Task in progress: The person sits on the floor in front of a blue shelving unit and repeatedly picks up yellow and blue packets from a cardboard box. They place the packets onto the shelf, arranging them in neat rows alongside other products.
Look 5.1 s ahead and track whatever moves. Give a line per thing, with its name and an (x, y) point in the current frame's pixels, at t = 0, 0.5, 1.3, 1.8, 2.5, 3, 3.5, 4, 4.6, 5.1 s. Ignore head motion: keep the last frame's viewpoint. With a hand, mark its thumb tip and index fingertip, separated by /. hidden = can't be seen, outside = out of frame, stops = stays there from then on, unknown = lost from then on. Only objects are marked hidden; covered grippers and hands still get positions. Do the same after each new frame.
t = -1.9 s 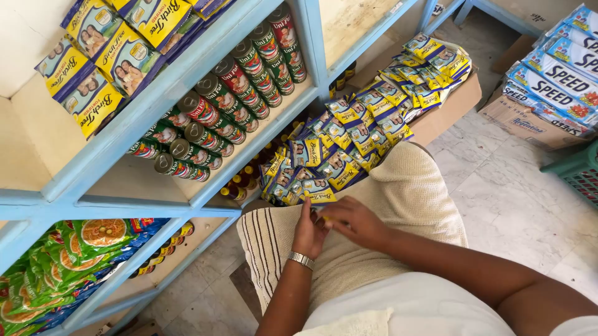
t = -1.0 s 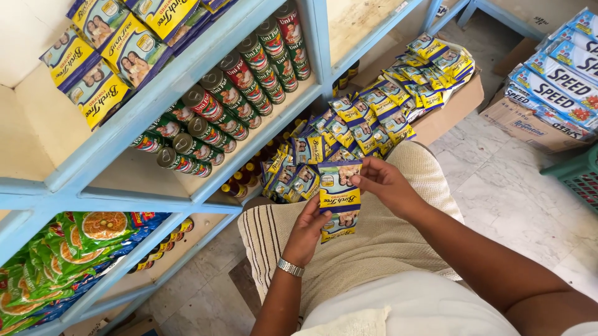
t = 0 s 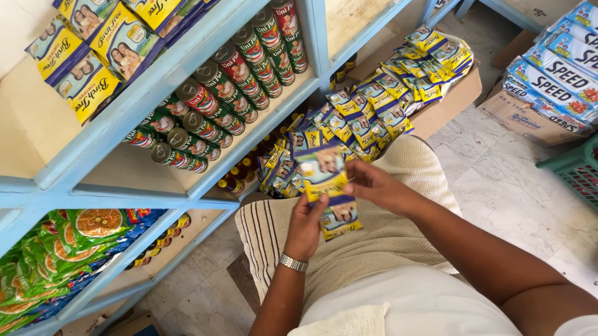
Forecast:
yellow and blue Birch Tree twin packet: (329, 191) (303, 185) (253, 158) (129, 79) (101, 30) (118, 35) (117, 32) (114, 31) (112, 18) (112, 18)
left hand: (324, 197)/(328, 188) (292, 187)/(294, 177) (274, 188)/(247, 151) (127, 110)/(96, 63) (97, 44)/(79, 11) (101, 29)/(50, 9) (122, 19)/outside (120, 20)/outside (190, 102)/(153, 76) (280, 223)/(273, 210)
right hand: (347, 181)/(341, 169) (338, 200)/(332, 201) (346, 197)/(337, 182) (347, 193)/(339, 183) (154, 103)/(114, 60) (149, 106)/(117, 66) (147, 107)/(119, 66) (150, 110)/(124, 68) (186, 99)/(147, 81) (357, 165)/(357, 141)

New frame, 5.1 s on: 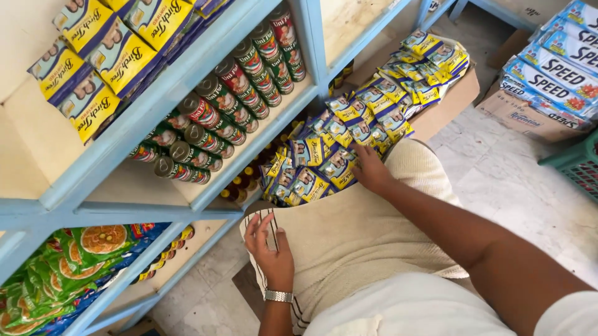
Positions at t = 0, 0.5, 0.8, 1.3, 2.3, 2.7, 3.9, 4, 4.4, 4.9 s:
yellow and blue Birch Tree twin packet: hidden hidden hidden (371, 138) (328, 197) (316, 209) (302, 212) (305, 213) (304, 212) (276, 197)
left hand: (278, 229)/(271, 216) (322, 219)/(320, 206) (321, 218)/(318, 206) (323, 218)/(321, 206) (307, 200)/(321, 197) (302, 205)/(306, 198) (272, 214)/(280, 200) (265, 212)/(276, 203) (285, 217)/(273, 199) (269, 209)/(241, 185)
right hand: (352, 169)/(352, 145) (356, 172)/(358, 162) (359, 162)/(358, 155) (361, 155)/(369, 131) (354, 209)/(346, 197) (344, 263)/(327, 247) (331, 240)/(319, 220) (333, 234)/(324, 217) (333, 234)/(323, 214) (321, 218)/(319, 212)

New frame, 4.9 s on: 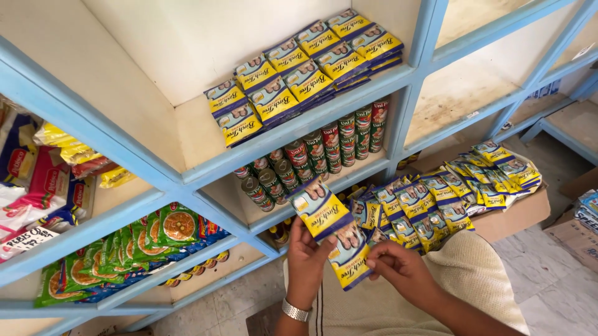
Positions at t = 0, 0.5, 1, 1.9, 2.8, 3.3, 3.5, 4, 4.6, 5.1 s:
yellow and blue Birch Tree twin packet: (335, 233) (234, 109) (235, 109) (235, 104) (252, 100) stops
yellow and blue Birch Tree twin packet: hidden hidden hidden hidden hidden hidden hidden (433, 205) (422, 212) (425, 206)
left hand: (334, 238)/(313, 211) (223, 107)/(206, 88) (214, 94)/(198, 86) (241, 102)/(213, 88) (187, 87)/(199, 82) unknown
right hand: (373, 265)/(372, 259) (281, 156)/(270, 139) (250, 144)/(244, 123) (260, 116)/(259, 91) (411, 253)/(406, 240) (416, 258)/(410, 237) (417, 253)/(409, 236) (417, 241)/(434, 214) (417, 248)/(414, 223) (436, 228)/(433, 211)

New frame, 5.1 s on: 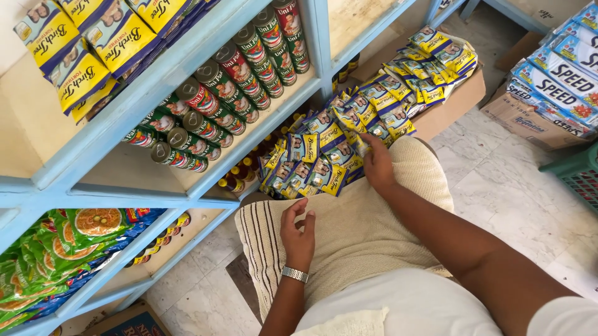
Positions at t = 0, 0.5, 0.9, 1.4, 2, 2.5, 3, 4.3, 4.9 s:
yellow and blue Birch Tree twin packet: (353, 133) (311, 199) (302, 192) (303, 193) (280, 194) (60, 133) (7, 94) (51, 107) (60, 101)
left hand: (312, 212)/(306, 201) (304, 200)/(312, 193) (296, 203)/(297, 189) (288, 202)/(291, 186) (257, 203)/(263, 188) (45, 147)/(20, 129) outside (68, 111)/(55, 98) (84, 110)/(54, 97)
right hand: (368, 152)/(361, 136) (338, 217)/(322, 202) (329, 219)/(330, 185) (325, 227)/(322, 204) (315, 229)/(317, 191) (258, 220)/(237, 199) (114, 155)/(70, 128) (106, 125)/(88, 104) (117, 135)/(82, 105)

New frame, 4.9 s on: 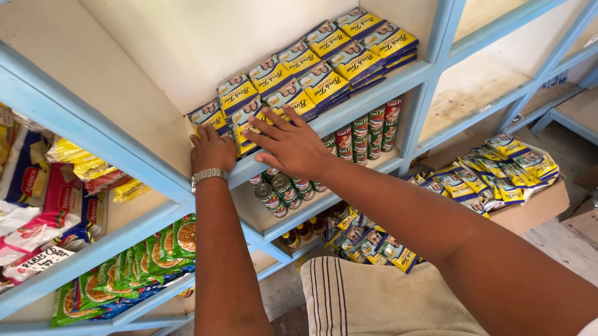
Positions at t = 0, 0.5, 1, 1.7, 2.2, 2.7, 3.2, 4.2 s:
yellow and blue Birch Tree twin packet: hidden hidden hidden hidden hidden (430, 207) (429, 207) (408, 241)
left hand: (224, 135)/(206, 122) (226, 133)/(205, 123) (223, 134)/(204, 124) (204, 137)/(180, 107) (289, 189)/(267, 170) (364, 254)/(362, 238) (366, 258)/(365, 245) (375, 247)/(387, 251)
right hand: (259, 158)/(246, 132) (259, 158)/(247, 132) (258, 158)/(248, 131) (309, 179)/(283, 160) (440, 192)/(445, 160) (420, 229)/(427, 211) (416, 226)/(428, 218) (422, 244)/(426, 233)

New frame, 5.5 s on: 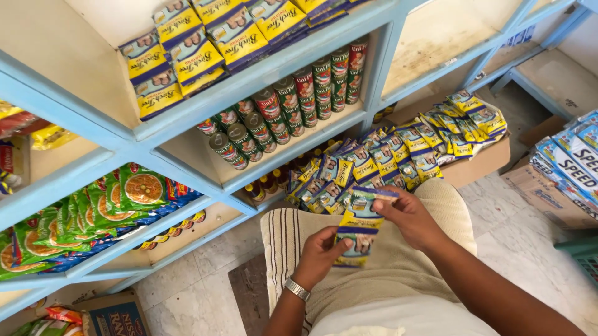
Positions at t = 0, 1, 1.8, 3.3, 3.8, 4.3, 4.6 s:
yellow and blue Birch Tree twin packet: (360, 225) (330, 223) (174, 90) (156, 87) (154, 91) stops
left hand: (350, 242)/(351, 232) (324, 229)/(311, 204) (152, 91)/(130, 62) (182, 95)/(161, 77) (182, 102)/(154, 82) (199, 115)/(174, 82) (196, 113)/(176, 81)
right hand: (377, 204)/(370, 198) (346, 218)/(341, 179) (240, 142)/(230, 130) (204, 97)/(193, 76) (206, 100)/(196, 80) (217, 98)/(201, 75) (226, 96)/(203, 75)

